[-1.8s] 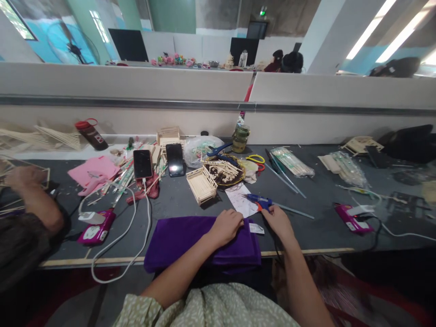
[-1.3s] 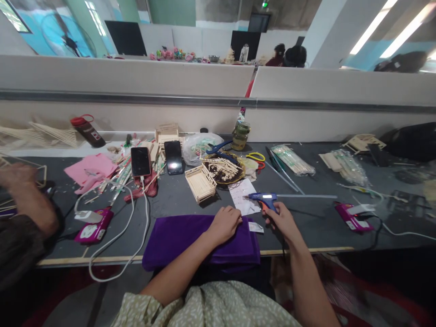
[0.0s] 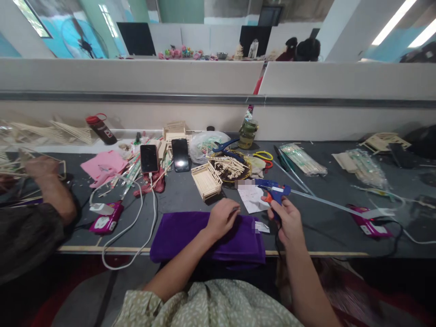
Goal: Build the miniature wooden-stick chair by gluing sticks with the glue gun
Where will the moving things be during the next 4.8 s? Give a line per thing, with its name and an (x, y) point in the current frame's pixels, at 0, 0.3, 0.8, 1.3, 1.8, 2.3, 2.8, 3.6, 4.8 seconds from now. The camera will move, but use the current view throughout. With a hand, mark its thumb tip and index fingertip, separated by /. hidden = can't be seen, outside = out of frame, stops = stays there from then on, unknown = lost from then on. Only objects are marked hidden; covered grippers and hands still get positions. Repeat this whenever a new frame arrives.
blue hot glue gun: (275, 191) (264, 189) (248, 196) (242, 191) (245, 193) (244, 193) (242, 194) (243, 194) (238, 196)
left hand: (239, 211)/(241, 209) (211, 198)/(210, 196) (209, 197)/(204, 195) (211, 193)/(208, 192) (205, 191)/(206, 187) (210, 194)/(209, 194) (211, 193)/(209, 189) (213, 192)/(211, 180) (211, 192)/(208, 179)
right hand: (271, 200)/(274, 198) (257, 201)/(259, 196) (240, 203)/(240, 200) (236, 198)/(234, 197) (237, 201)/(237, 199) (237, 201)/(235, 199) (235, 202)/(234, 201) (235, 203)/(234, 201) (232, 205)/(232, 203)

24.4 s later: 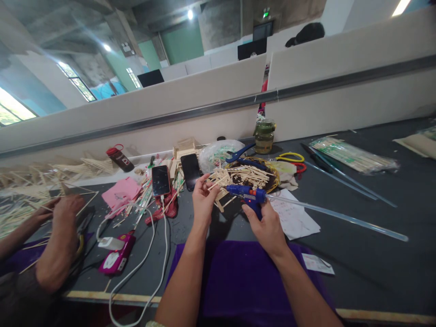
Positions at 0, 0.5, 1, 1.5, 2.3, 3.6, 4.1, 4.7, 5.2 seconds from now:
blue hot glue gun: (249, 193) (249, 194) (249, 193) (251, 194) (252, 194) (276, 190) stops
short wooden stick: (215, 184) (215, 184) (216, 184) (216, 184) (216, 184) (228, 210) stops
left hand: (221, 185)/(210, 176) (221, 185)/(210, 176) (220, 184)/(211, 176) (221, 185)/(210, 176) (220, 185)/(210, 176) (236, 224)/(228, 192) (235, 213)/(229, 190) stops
right hand: (246, 205)/(248, 194) (245, 206)/(248, 194) (245, 205)/(248, 195) (246, 205)/(249, 197) (248, 205)/(250, 197) (267, 197)/(267, 201) stops

